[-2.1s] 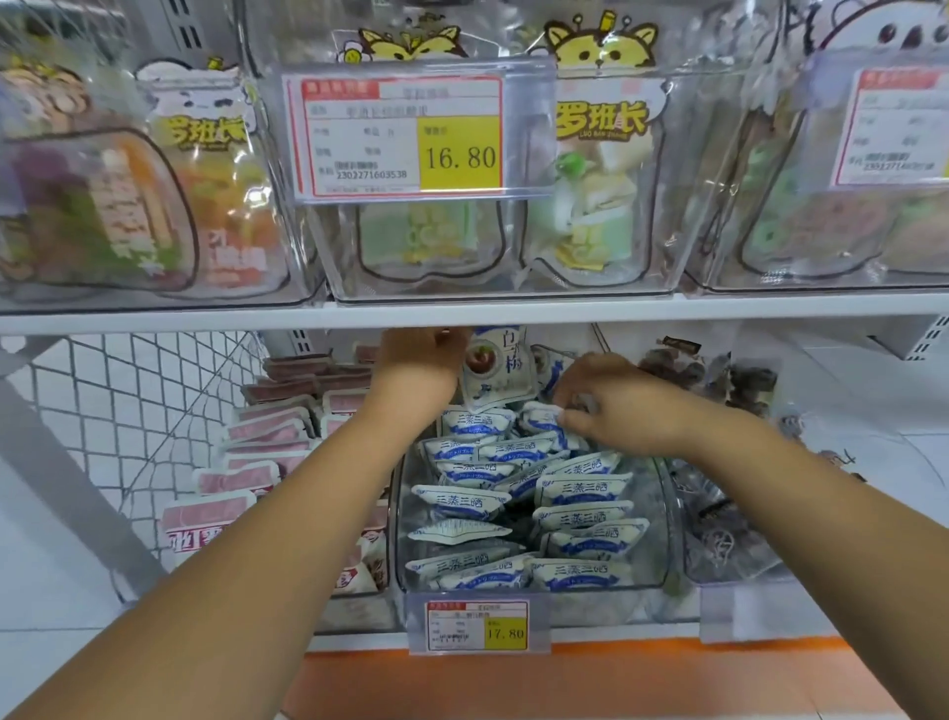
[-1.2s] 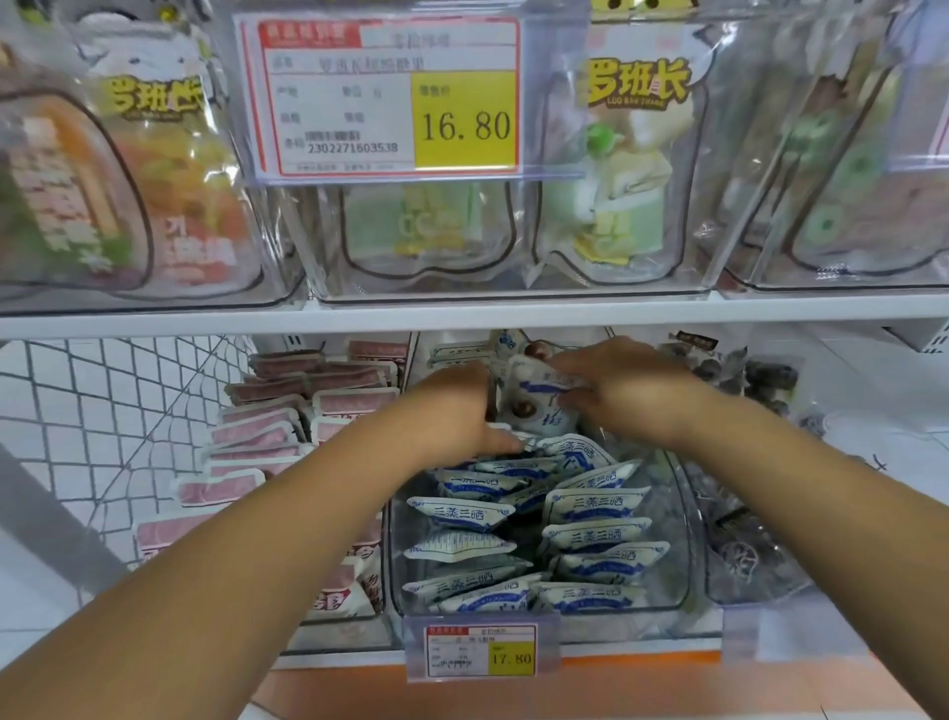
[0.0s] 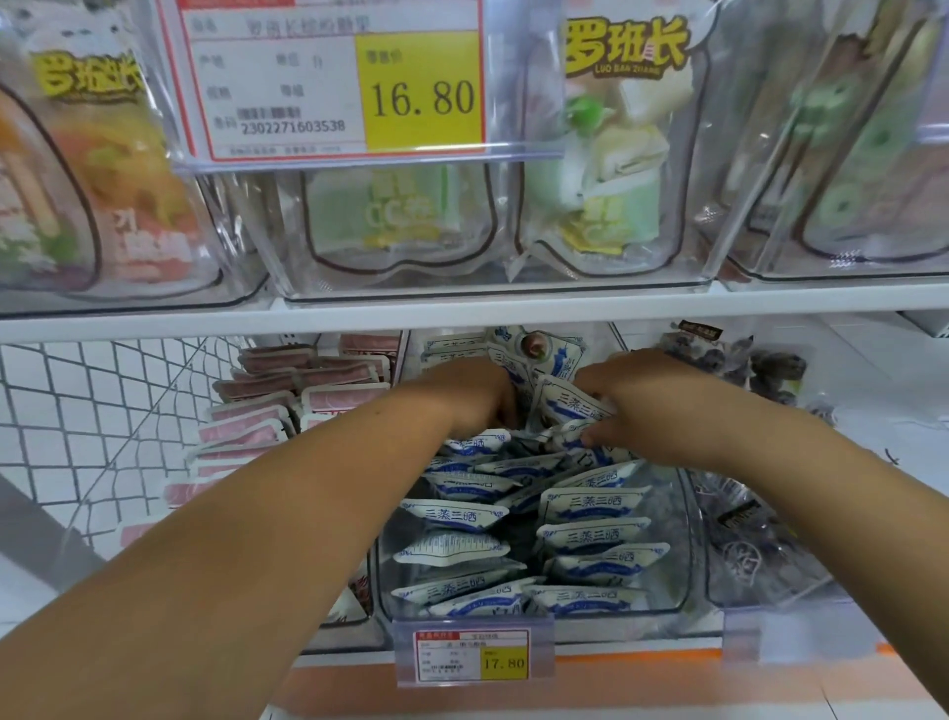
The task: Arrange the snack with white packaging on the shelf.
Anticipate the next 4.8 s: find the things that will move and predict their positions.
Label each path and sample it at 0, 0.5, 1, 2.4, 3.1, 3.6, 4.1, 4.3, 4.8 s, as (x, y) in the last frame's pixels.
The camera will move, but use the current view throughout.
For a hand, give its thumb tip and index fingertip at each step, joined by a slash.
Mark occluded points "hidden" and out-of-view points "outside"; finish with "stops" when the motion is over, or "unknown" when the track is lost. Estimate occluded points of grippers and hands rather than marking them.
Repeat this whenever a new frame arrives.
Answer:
white and blue snack packet: hidden (512, 415) (524, 424) (568, 530) (463, 584) (461, 594) stops
left hand: (487, 410)/(520, 419) (499, 367)/(485, 378) (495, 370)/(507, 361) (478, 546)/(484, 506) (466, 506)/(476, 496) (449, 574)/(469, 536) (496, 560)/(501, 460) (488, 569)/(492, 484) (489, 466)/(508, 433)
right hand: (573, 433)/(597, 409) (590, 431)/(605, 421) (526, 448)/(521, 365) (595, 540)/(606, 468) (481, 571)/(477, 558) (492, 505)/(473, 499) (488, 449)/(491, 441) (482, 448)/(476, 441) (586, 432)/(584, 440)

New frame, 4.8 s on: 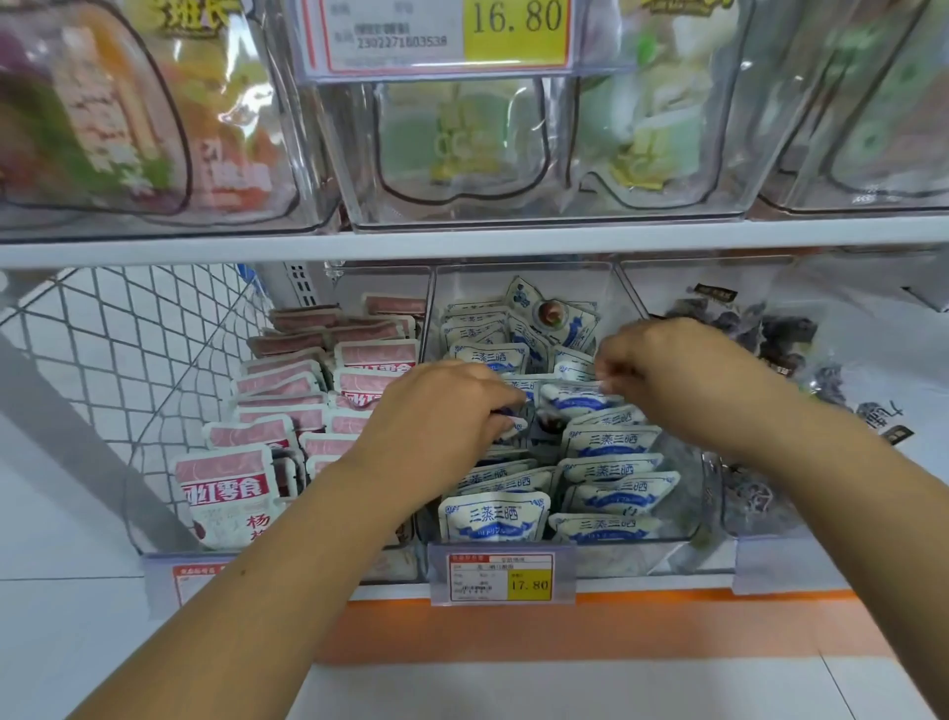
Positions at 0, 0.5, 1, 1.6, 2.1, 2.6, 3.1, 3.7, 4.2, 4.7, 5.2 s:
white and blue snack packet: (552, 315) (552, 315) (552, 315) (552, 315) (552, 315) (552, 315) (552, 315) (563, 316) (583, 358) (589, 383) (591, 385)
left hand: (516, 412)/(533, 384) (513, 383)/(519, 370) (488, 377)/(504, 376) (450, 399)/(433, 328) (452, 432)/(437, 333) (457, 437)/(436, 337) (546, 425)/(540, 378) (555, 386)/(546, 296) (560, 354)/(561, 349) (572, 361)/(589, 343) (582, 385)/(618, 359)
right hand: (608, 383)/(606, 390) (579, 409)/(550, 400) (596, 415)/(573, 410) (526, 368)/(533, 378) (499, 374)/(513, 375) (473, 399)/(482, 406) (593, 398)/(584, 381) (578, 300)/(573, 305) (587, 361)/(572, 344) (617, 409)/(615, 415) (613, 429)/(600, 405)

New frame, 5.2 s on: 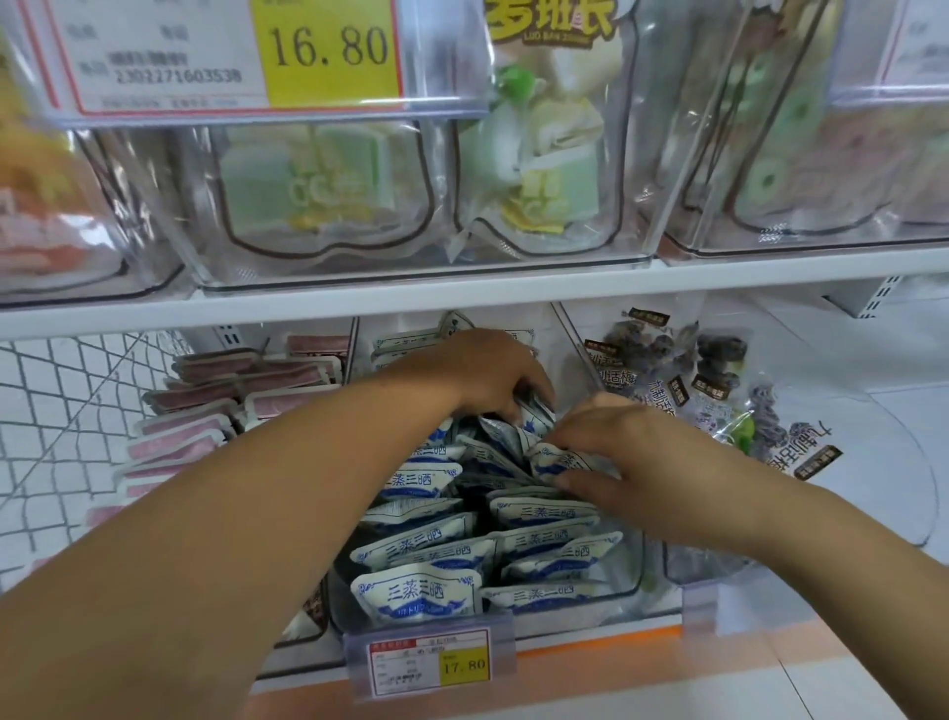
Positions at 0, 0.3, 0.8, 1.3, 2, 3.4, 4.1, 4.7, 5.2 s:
bunch of white and blue snack packets: hidden hidden (516, 351) (527, 352) (520, 359) (543, 384) (519, 374) (527, 404) (621, 457)
left hand: (523, 418)/(558, 388) (529, 403)/(541, 397) (489, 343)/(503, 333) (508, 362)/(500, 322) (475, 318)/(476, 328) (521, 461)/(514, 383) (510, 430)/(480, 366) (523, 443)/(504, 374) (565, 603)/(546, 443)
right hand: (549, 474)/(536, 446) (553, 467)/(550, 451) (515, 421)/(529, 411) (547, 367)/(561, 370) (616, 363)/(570, 331) (564, 379)/(561, 340) (521, 408)/(572, 338) (533, 442)/(575, 352) (608, 481)/(633, 412)

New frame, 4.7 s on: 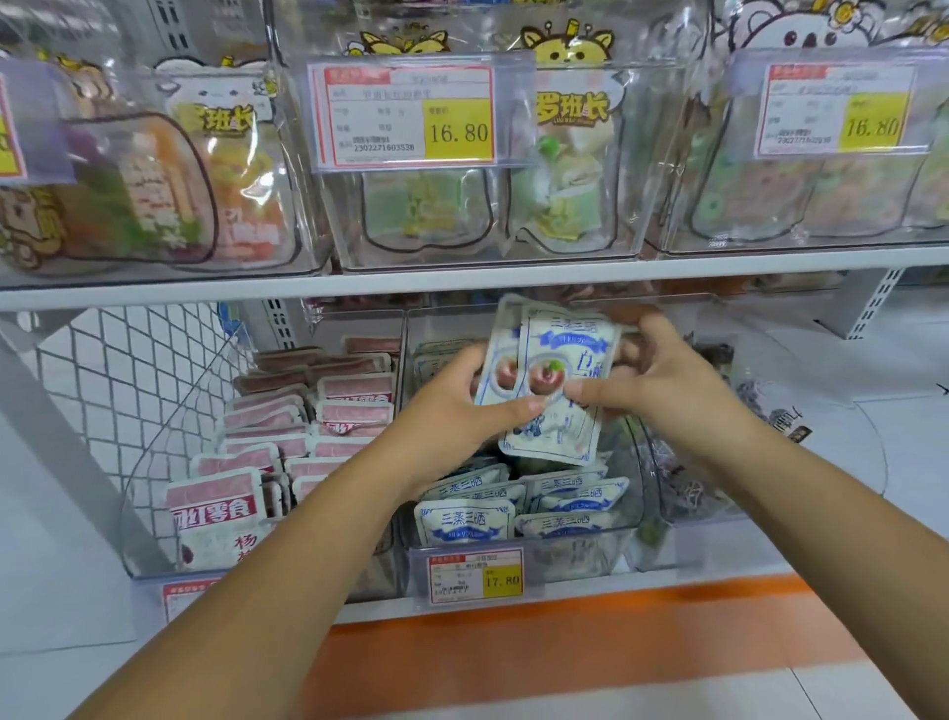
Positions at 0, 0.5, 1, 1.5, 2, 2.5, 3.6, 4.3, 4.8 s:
bunch of white and blue snack packets: (549, 379) (622, 412) (591, 466) (578, 488) (567, 495) (576, 506) stops
left hand: (546, 401)/(531, 354) (579, 526)/(563, 412) (531, 452)/(542, 420) (534, 448)/(546, 407) (543, 453)/(541, 404) (530, 448)/(533, 400) (511, 391)/(505, 388) (486, 399)/(483, 364) (475, 358)/(478, 344)
right hand: (554, 397)/(585, 337) (611, 419)/(629, 374) (570, 475)/(579, 423) (590, 527)/(573, 447) (568, 503)/(546, 478) (559, 448)/(548, 436) (553, 352)/(527, 360) (544, 369)/(496, 361) (522, 357)/(515, 357)

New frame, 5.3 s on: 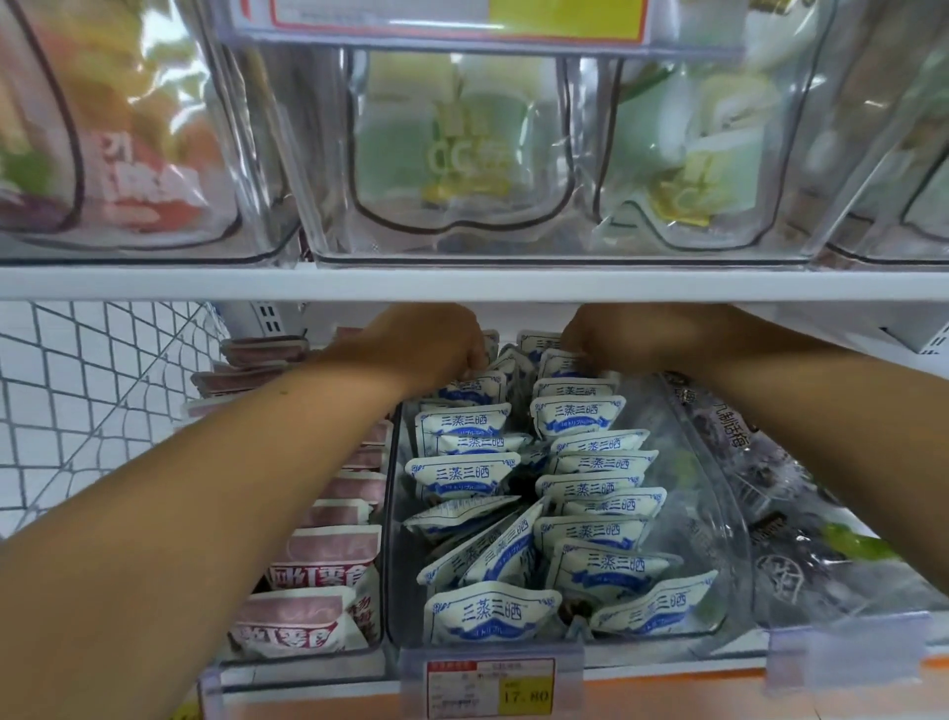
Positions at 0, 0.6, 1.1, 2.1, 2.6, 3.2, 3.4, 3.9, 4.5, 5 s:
white and blue snack packet: hidden hidden (539, 340) (571, 343) (550, 333) (558, 376) (547, 371) (550, 359) (550, 359) hidden
left hand: (458, 348)/(483, 364) (473, 366)/(482, 370) (519, 390)/(525, 339) (541, 359)/(508, 384) (544, 366)/(501, 327) (541, 395)/(558, 381) (534, 408)/(549, 408) (536, 402)/(553, 390) (544, 382)/(539, 368) (491, 345)/(513, 330)
right hand: (579, 364)/(574, 372) (546, 357)/(547, 369) (561, 343)/(566, 350) (554, 326)/(560, 326) (571, 315)/(570, 315) (567, 357)/(545, 351) (558, 378)/(541, 360) (549, 365)/(543, 340) (573, 334)/(569, 342) (568, 353)/(571, 352)

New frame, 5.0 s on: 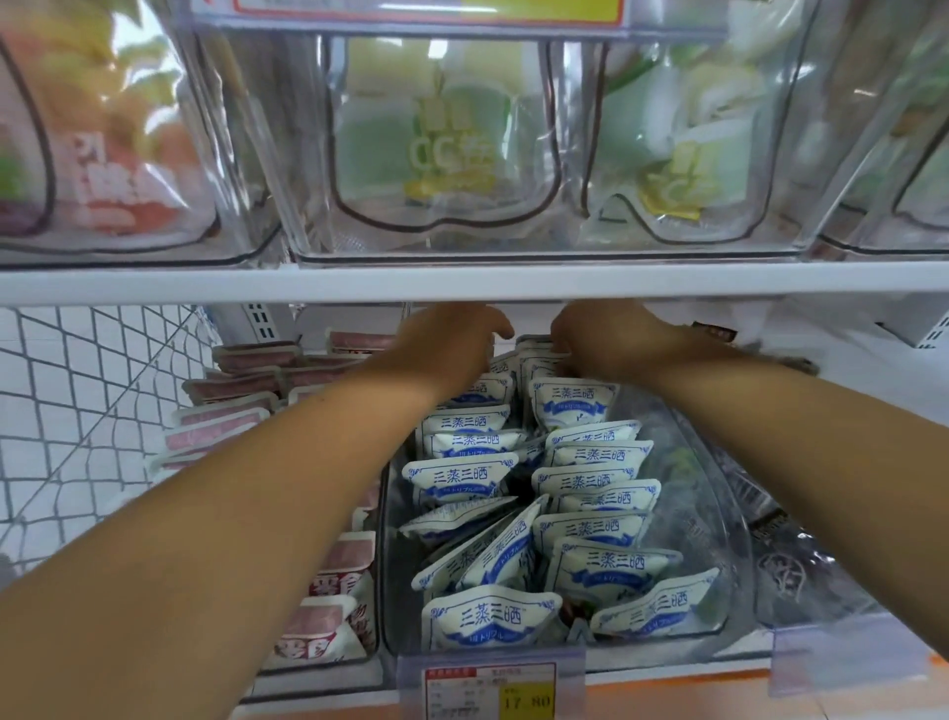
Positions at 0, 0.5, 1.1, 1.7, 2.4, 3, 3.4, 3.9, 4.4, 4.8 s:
white and blue snack packet: hidden (479, 351) (489, 337) (581, 373) (565, 404) hidden hidden hidden hidden hidden
white and blue snack packet: hidden hidden hidden hidden (522, 451) (522, 451) (531, 448) (580, 427) (563, 426) (581, 432)
left hand: (487, 346)/(508, 331) (472, 392)/(471, 356) (471, 406)/(487, 350) (547, 430)/(520, 435) (501, 425)/(507, 404) (483, 447)/(460, 435) (477, 462)/(464, 438) (561, 441)/(545, 434) (537, 444)/(496, 445) (542, 439)/(535, 436)
right hand: (564, 353)/(567, 352) (495, 362)/(502, 368) (506, 304)/(527, 324) (614, 338)/(603, 343) (577, 411)/(574, 408) (528, 438)/(499, 410) (542, 446)/(528, 439) (586, 416)/(570, 404) (565, 405)/(573, 411) (581, 410)/(579, 424)

